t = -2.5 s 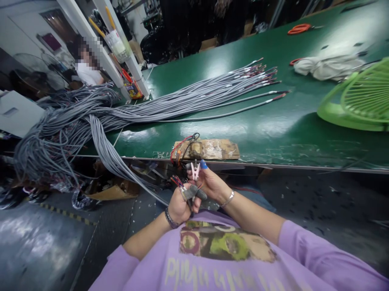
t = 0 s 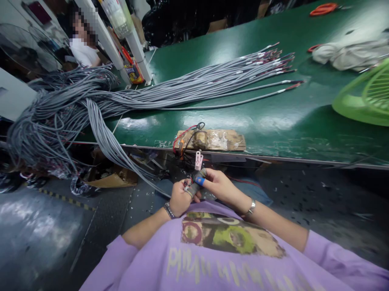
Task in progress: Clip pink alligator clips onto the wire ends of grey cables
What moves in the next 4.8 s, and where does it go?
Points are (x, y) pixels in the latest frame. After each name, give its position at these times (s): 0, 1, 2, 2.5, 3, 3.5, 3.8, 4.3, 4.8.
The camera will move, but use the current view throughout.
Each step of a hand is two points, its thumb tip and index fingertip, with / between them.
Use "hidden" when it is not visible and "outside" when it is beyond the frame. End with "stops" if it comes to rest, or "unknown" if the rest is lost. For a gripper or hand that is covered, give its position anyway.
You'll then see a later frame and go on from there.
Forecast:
left hand: (204, 183)/(198, 192) (205, 175)/(202, 184) (206, 175)/(202, 186) (202, 176)/(199, 187) (205, 172)/(200, 182) (201, 179)/(197, 191) (205, 185)/(198, 198) (202, 184)/(196, 196) (202, 183)/(197, 196)
right hand: (193, 179)/(199, 183) (204, 154)/(202, 165) (198, 149)/(193, 160) (200, 150)/(195, 160) (197, 150)/(193, 159) (202, 161)/(193, 171) (195, 181)/(197, 180) (202, 166)/(205, 166) (194, 180)/(198, 181)

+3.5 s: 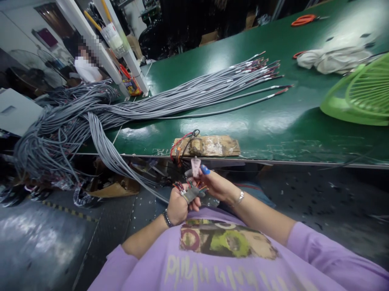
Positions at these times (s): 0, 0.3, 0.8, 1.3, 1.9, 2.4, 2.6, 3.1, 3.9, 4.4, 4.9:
left hand: (199, 186)/(197, 199) (203, 192)/(198, 206) (200, 192)/(196, 203) (200, 190)/(197, 204) (200, 190)/(197, 205) (192, 185)/(193, 197) (196, 189)/(197, 206) (205, 193)/(201, 208) (200, 190)/(198, 207) (191, 187)/(195, 198) (194, 176)/(200, 187)
right hand: (199, 168)/(191, 178) (193, 188)/(196, 188) (201, 172)/(204, 172) (192, 187)/(197, 188) (191, 188)/(197, 190) (194, 181)/(198, 184) (196, 177)/(200, 181) (192, 187)/(197, 190) (192, 187)/(197, 189) (201, 162)/(199, 175) (198, 159)/(194, 169)

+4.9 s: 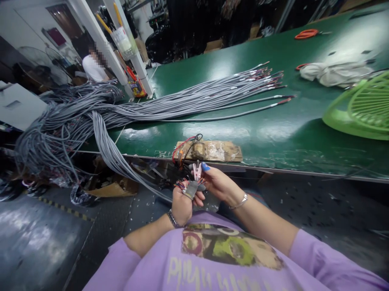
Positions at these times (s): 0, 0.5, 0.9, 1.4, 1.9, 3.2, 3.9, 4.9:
left hand: (195, 180)/(201, 191) (198, 184)/(200, 196) (201, 193)/(197, 208) (202, 192)/(197, 205) (196, 189)/(196, 202) (197, 183)/(198, 197) (201, 193)/(197, 205) (200, 192)/(201, 209)
right hand: (200, 163)/(195, 172) (201, 162)/(195, 172) (200, 186)/(194, 185) (194, 190)/(196, 182) (196, 186)/(197, 181) (199, 156)/(190, 169) (201, 191)/(205, 194) (201, 193)/(201, 193)

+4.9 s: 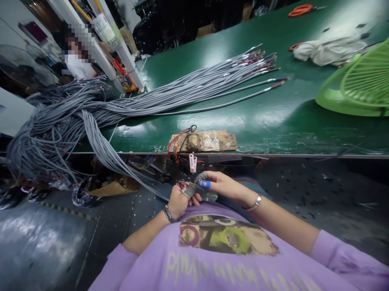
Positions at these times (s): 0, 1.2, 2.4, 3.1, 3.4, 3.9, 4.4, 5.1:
left hand: (197, 183)/(199, 199) (190, 180)/(195, 196) (196, 175)/(201, 187) (199, 175)/(203, 188) (198, 178)/(201, 194) (196, 175)/(204, 186) (198, 175)/(202, 189) (192, 179)/(200, 189)
right hand: (198, 184)/(198, 184) (196, 178)/(202, 180) (194, 157)/(196, 169) unknown

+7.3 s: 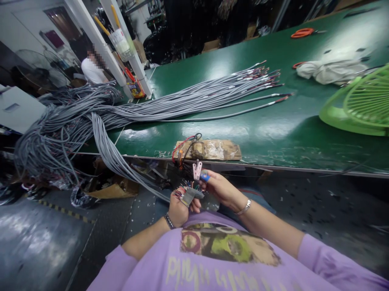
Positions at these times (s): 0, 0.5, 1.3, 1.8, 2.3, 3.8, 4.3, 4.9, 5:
left hand: (192, 189)/(200, 198) (199, 183)/(201, 193) (195, 188)/(196, 192) (193, 186)/(191, 186) (197, 189)/(195, 184) (190, 185)/(194, 200) (202, 194)/(200, 205) stops
right hand: (199, 173)/(199, 178) (200, 163)/(191, 175) (198, 159)/(191, 171) (197, 163)/(196, 171) (198, 163)/(193, 167) (194, 188)/(194, 192) (195, 185)/(196, 183) (193, 188)/(198, 190) (192, 189)/(197, 190)

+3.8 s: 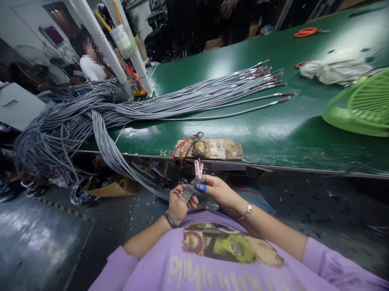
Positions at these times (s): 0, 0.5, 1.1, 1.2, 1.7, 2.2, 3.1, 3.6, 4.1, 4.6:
left hand: (191, 184)/(195, 199) (203, 193)/(201, 204) (203, 193)/(199, 200) (205, 194)/(201, 202) (196, 188)/(198, 196) (203, 184)/(204, 188) (200, 184)/(204, 192) (201, 182)/(207, 190) (200, 184)/(204, 194) (193, 184)/(200, 194)
right hand: (195, 187)/(195, 191) (196, 184)/(197, 182) (194, 187)/(199, 189) (193, 188)/(197, 189) (200, 170)/(201, 178) (201, 158)/(195, 173) (198, 162)/(190, 170) (199, 158)/(191, 168) (203, 155)/(193, 167) (207, 166)/(201, 174)

